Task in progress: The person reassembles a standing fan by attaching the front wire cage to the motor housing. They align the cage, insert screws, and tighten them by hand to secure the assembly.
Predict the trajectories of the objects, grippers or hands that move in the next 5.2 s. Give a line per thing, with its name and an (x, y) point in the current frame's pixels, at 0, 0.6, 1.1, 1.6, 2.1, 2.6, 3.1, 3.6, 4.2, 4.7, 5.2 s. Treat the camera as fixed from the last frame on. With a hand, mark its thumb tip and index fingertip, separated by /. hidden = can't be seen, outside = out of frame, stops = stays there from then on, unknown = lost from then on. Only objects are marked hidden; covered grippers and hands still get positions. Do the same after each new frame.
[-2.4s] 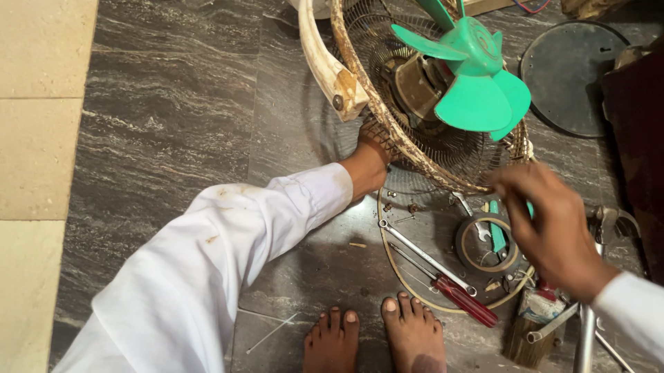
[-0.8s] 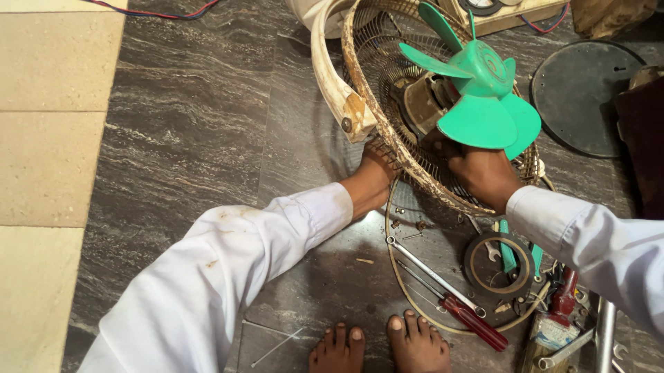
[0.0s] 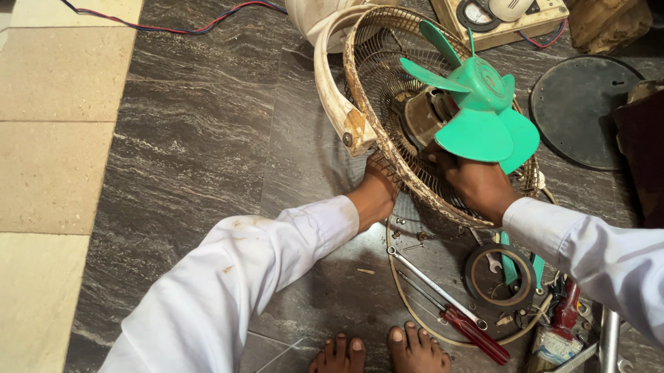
left hand: (374, 200)/(375, 193) (376, 204)/(374, 198) (385, 167)/(393, 169) (380, 163)/(390, 164) (383, 165)/(390, 166) (386, 154)/(390, 153) (389, 155)/(393, 154) (380, 158)/(390, 155) (381, 151)/(400, 151) (387, 158)/(400, 154) (387, 159)/(403, 157)
right hand: (440, 159)/(434, 150) (437, 162)/(431, 152) (438, 163)/(434, 152) (438, 166)/(430, 152) (440, 164)/(434, 152) (446, 167)/(443, 153) (434, 154)/(438, 158) (431, 153)/(436, 153) (432, 154)/(436, 153) (426, 156)/(427, 148) (435, 160)/(436, 150)

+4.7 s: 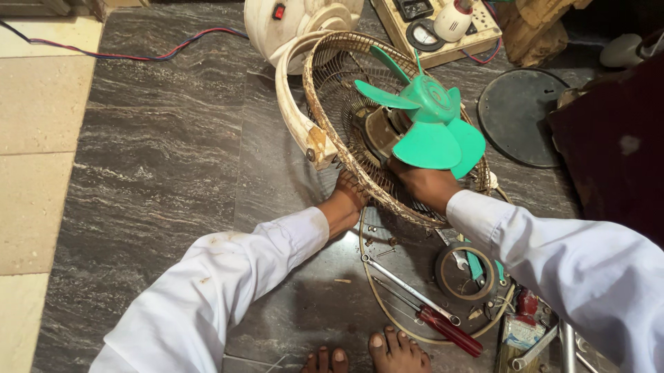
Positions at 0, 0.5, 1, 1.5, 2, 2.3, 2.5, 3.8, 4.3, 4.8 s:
left hand: (356, 170)/(368, 165) (356, 171)/(372, 168) (351, 170)/(366, 170) (362, 171)/(367, 179) (359, 178)/(373, 171) (365, 177)/(381, 173) (372, 181)/(386, 183) (368, 188)/(372, 183) (372, 188)/(375, 181) (382, 189)/(380, 178)
right hand: (390, 165)/(391, 158) (399, 168)/(400, 160) (394, 166)/(399, 160) (393, 165)/(395, 156) (401, 165)/(389, 153) (409, 165)/(393, 152) (397, 169)/(389, 158) (403, 171)/(384, 155) (399, 165)/(391, 155) (397, 165)/(386, 150)

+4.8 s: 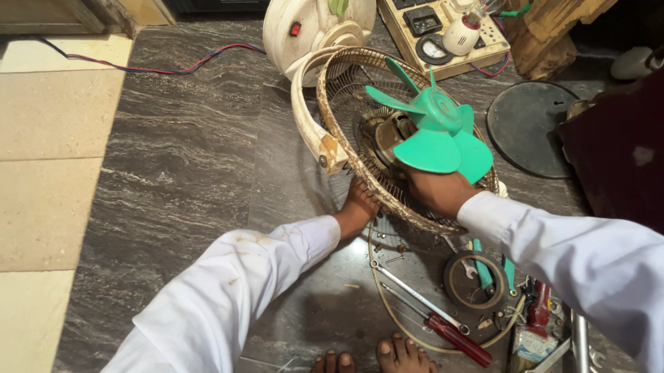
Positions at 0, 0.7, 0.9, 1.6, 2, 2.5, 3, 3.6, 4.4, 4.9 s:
small open-end wrench: (459, 255) (459, 255) (444, 237) (469, 259) (457, 271) (457, 202) (418, 205) (418, 183) (412, 187) (418, 185)
roll of black tape: (474, 280) (474, 280) (474, 280) (474, 280) (480, 315) (457, 285) stops
left hand: (392, 199)/(390, 188) (365, 184)/(367, 178) (376, 200)/(386, 191) (381, 207)/(386, 198) (373, 210)/(376, 200) (364, 207)/(366, 196) (369, 208)/(370, 198) (370, 207)/(373, 196) (378, 190)/(375, 183) (388, 183)/(398, 183)
right hand: (407, 175)/(396, 160) (467, 271)/(466, 246) (447, 243)/(451, 237) (460, 254)/(463, 242) (454, 275)/(446, 270) (457, 199)/(455, 213) (417, 198)/(408, 198) (425, 181)/(417, 178) (414, 189)/(414, 193) (421, 186)/(423, 176)

